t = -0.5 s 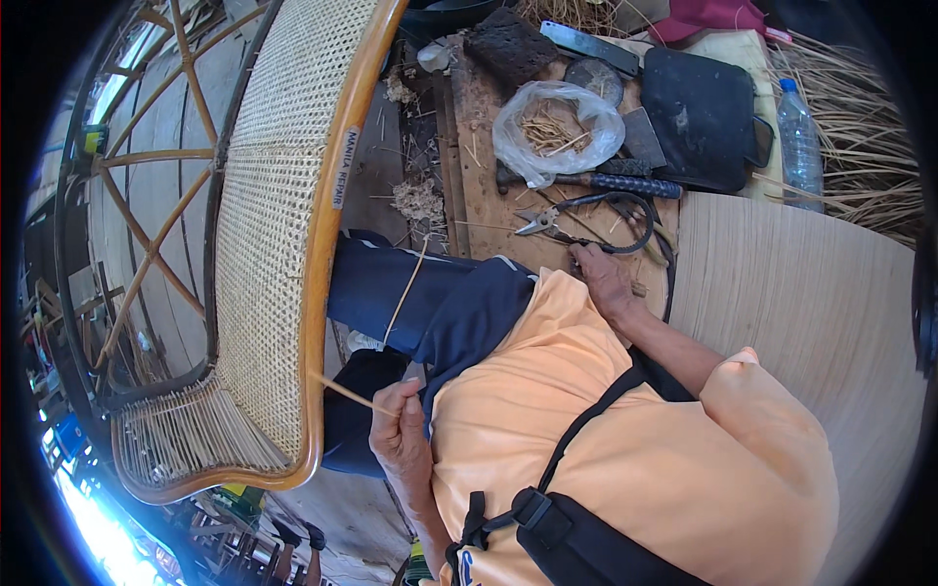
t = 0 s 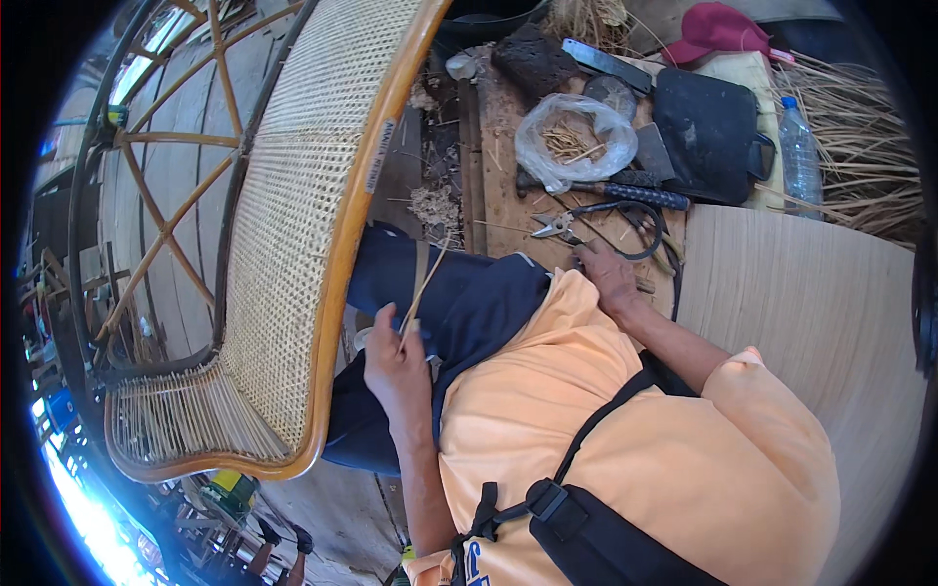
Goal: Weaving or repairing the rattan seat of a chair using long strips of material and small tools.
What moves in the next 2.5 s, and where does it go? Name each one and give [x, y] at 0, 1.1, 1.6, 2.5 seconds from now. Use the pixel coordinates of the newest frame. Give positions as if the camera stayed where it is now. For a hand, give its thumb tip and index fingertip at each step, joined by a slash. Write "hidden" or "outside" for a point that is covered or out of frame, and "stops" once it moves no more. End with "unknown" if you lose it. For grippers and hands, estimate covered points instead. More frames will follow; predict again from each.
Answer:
thin rattan strip: [419, 296] [545, 275] [404, 318] [386, 387]
metal cutting pliers: [566, 231] [579, 244] [572, 241] [529, 301]
left hand: [410, 330]/[401, 316] [549, 229]/[541, 232] [383, 346]/[397, 349] [359, 390]/[376, 377]
right hand: [582, 270]/[580, 256] [597, 277]/[597, 269] [593, 260]/[599, 250] [329, 337]/[335, 341]

